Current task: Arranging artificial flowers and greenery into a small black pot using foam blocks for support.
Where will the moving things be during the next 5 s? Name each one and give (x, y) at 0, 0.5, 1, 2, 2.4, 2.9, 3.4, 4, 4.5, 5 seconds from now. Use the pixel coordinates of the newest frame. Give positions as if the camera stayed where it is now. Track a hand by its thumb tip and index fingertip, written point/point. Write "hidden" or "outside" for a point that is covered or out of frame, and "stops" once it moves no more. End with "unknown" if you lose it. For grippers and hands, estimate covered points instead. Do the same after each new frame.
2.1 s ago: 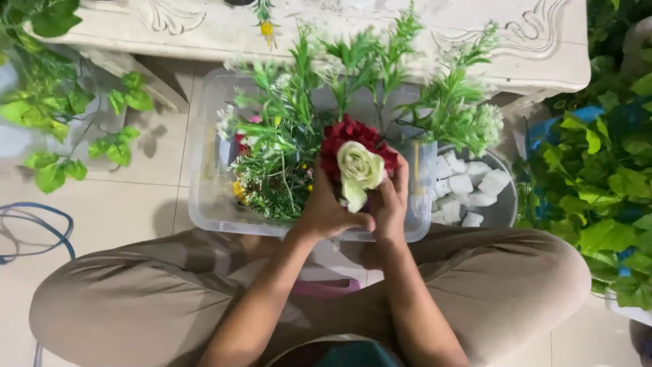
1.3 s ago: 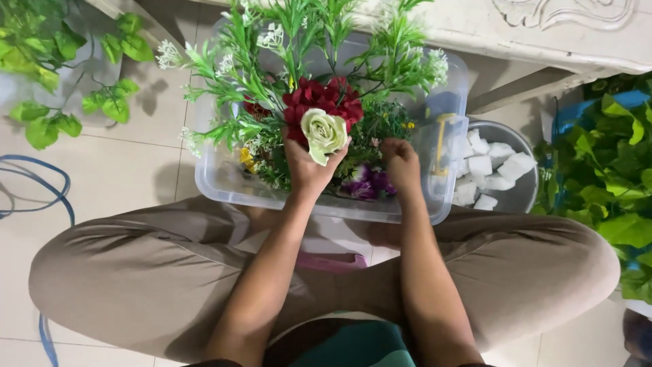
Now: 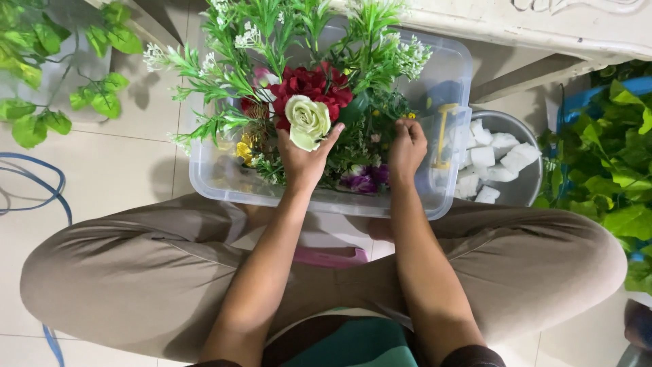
potted arrangement with cream rose, red flower and greenery: (309, 106) (308, 107) (306, 105) (311, 107) (320, 107) (344, 120) (345, 122) (347, 127) stops
yellow-green lily bud stem with long leaves: hidden hidden (378, 108) (433, 108) (474, 105) (485, 83) (468, 78) (434, 85) (429, 101) (431, 105)
left hand: (342, 133)/(297, 116) (341, 135)/(295, 115) (340, 132)/(293, 112) (341, 135)/(297, 113) (346, 139)/(306, 115) (370, 157)/(328, 129) (373, 162)/(335, 121) (373, 157)/(331, 127) (363, 149)/(330, 125) (369, 152)/(332, 121)
right hand: (403, 124)/(395, 126) (366, 143)/(363, 139) (375, 129)/(380, 126) (371, 125)/(368, 129) (398, 116)/(396, 119) (393, 112)/(394, 121) (389, 116)/(390, 124) (374, 133)/(366, 138) (361, 141)/(357, 139) (365, 146)/(368, 129)

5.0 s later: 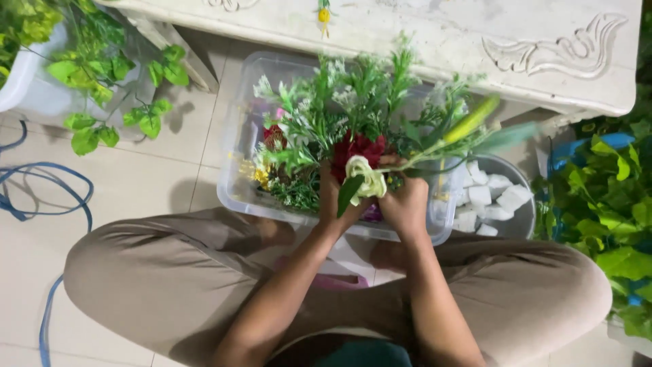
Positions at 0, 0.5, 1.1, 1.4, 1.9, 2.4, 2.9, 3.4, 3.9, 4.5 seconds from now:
potted arrangement with cream rose, red flower and greenery: (360, 163) (356, 163) (368, 161) (382, 167) (456, 172) (569, 179) outside outside outside outside
yellow-green lily bud stem with long leaves: (435, 148) (421, 146) (438, 169) (455, 182) (554, 206) outside outside outside outside outside
left hand: (379, 186)/(347, 157) (377, 167)/(346, 145) (390, 188)/(352, 147) (386, 202)/(363, 155) (456, 212)/(439, 174) (563, 218)/(562, 176) outside outside outside outside
right hand: (376, 179)/(380, 165) (373, 172)/(372, 172) (375, 177)/(389, 165) (398, 186)/(405, 168) (472, 202)/(483, 185) (562, 217)/(578, 205) outside outside outside outside

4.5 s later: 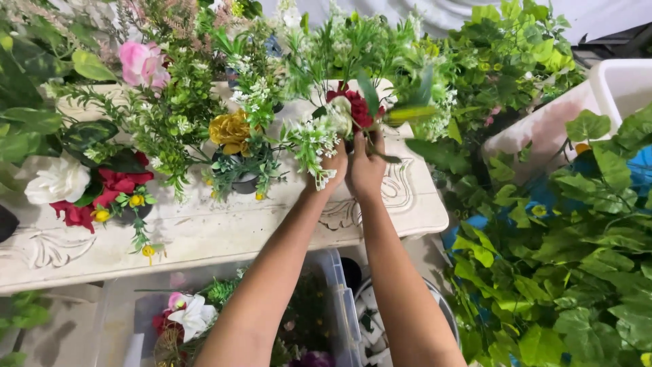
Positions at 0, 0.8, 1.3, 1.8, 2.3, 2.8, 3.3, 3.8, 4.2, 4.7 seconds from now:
potted arrangement with cream rose, red flower and greenery: (348, 110) (385, 96) (370, 67) (364, 62) (362, 60) (360, 61) (360, 60) (360, 62) (356, 68) hidden
yellow-green lily bud stem with long leaves: (389, 117) (426, 96) (403, 56) (398, 49) (395, 47) (394, 44) (392, 40) (393, 42) (390, 50) hidden
left hand: (344, 126)/(334, 127) (374, 115)/(372, 103) (357, 89)/(355, 77) (355, 86)/(342, 77) (353, 84)/(340, 79) (354, 86)/(340, 80) (352, 86)/(339, 80) (353, 86)/(335, 79) (348, 102)/(333, 111) (309, 266)/(313, 253)
right hand: (360, 131)/(376, 125) (396, 114)/(411, 108) (378, 88)/(392, 80) (372, 82)/(385, 78) (369, 82)/(379, 81) (367, 82)/(376, 82) (365, 79)/(375, 79) (364, 78)/(379, 81) (365, 112)/(387, 112) (329, 245)/(346, 225)

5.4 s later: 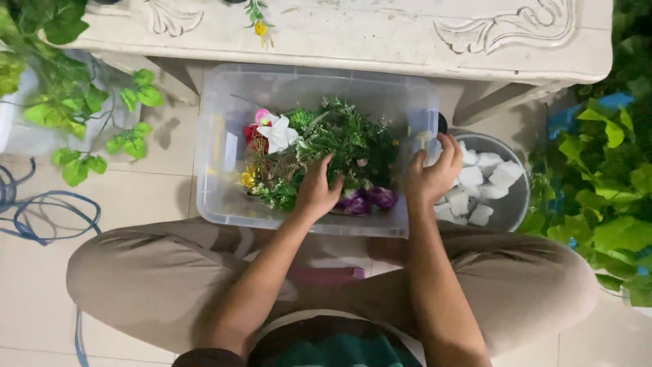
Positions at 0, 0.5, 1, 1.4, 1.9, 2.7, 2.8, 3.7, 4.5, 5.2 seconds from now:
small empty black pot: (441, 124) (441, 124) (441, 124) (441, 124) (441, 121) (462, 120) (477, 116) (482, 22) (488, 62) (488, 62)
left hand: (342, 175)/(332, 154) (337, 170)/(328, 152) (342, 163)/(339, 153) (419, 150)/(417, 129) (444, 152)/(448, 128) (458, 143)/(454, 107) (461, 137)/(451, 102) (483, 71)/(439, 17) (461, 163)/(470, 142) (474, 156)/(462, 138)
right hand: (422, 153)/(438, 134) (421, 153)/(437, 136) (416, 153)/(433, 135) (448, 157)/(452, 147) (433, 147)/(434, 133) (458, 134)/(456, 138) (453, 133)/(462, 135) (472, 74)/(531, 38) (475, 183)/(495, 173) (483, 159)/(487, 168)

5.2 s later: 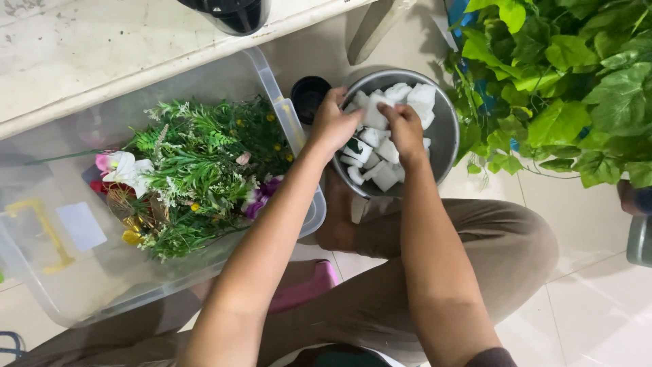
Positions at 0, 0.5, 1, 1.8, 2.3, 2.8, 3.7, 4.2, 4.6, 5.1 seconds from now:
large white foam block: (360, 103) (340, 92) (348, 105) (364, 120) (366, 121) (366, 122) (363, 119) stops
left hand: (363, 112)/(345, 93) (350, 108)/(330, 95) (356, 117)/(336, 106) (373, 126)/(353, 114) (376, 126)/(354, 115) (374, 128)/(353, 117) (370, 124)/(352, 117) stops
right hand: (379, 106)/(389, 112) (360, 119)/(360, 110) (381, 112)/(388, 113) (402, 152)/(409, 149) (390, 157)/(395, 156) (404, 138)/(412, 143) (393, 146)/(394, 162) (407, 148)/(404, 153) (388, 157)/(389, 160) (376, 158)/(381, 166)

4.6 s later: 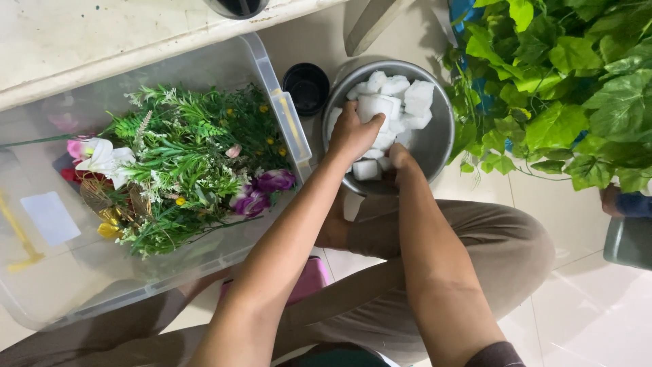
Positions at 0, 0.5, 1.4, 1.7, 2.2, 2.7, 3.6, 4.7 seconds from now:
large white foam block: (374, 109) (374, 105) (350, 101) (233, 150) (218, 183) (140, 179) (29, 180) (38, 187)
small white foam pieces: hidden (379, 157) (396, 104) (280, 150) (256, 171) (165, 179) (112, 147) (141, 153)
left hand: (382, 115)/(360, 106) (380, 115)/(358, 106) (371, 110)/(337, 93) (254, 155)/(224, 134) (227, 181)/(211, 172) (150, 180)/(142, 155) (46, 199)/(48, 144) (56, 223)/(81, 166)
right hand: (389, 151)/(389, 154) (378, 151)/(380, 160) (395, 116)/(403, 100) (287, 164)/(290, 149) (268, 182)/(260, 170) (188, 196)/(175, 184) (131, 165)/(109, 149) (103, 179)/(109, 159)

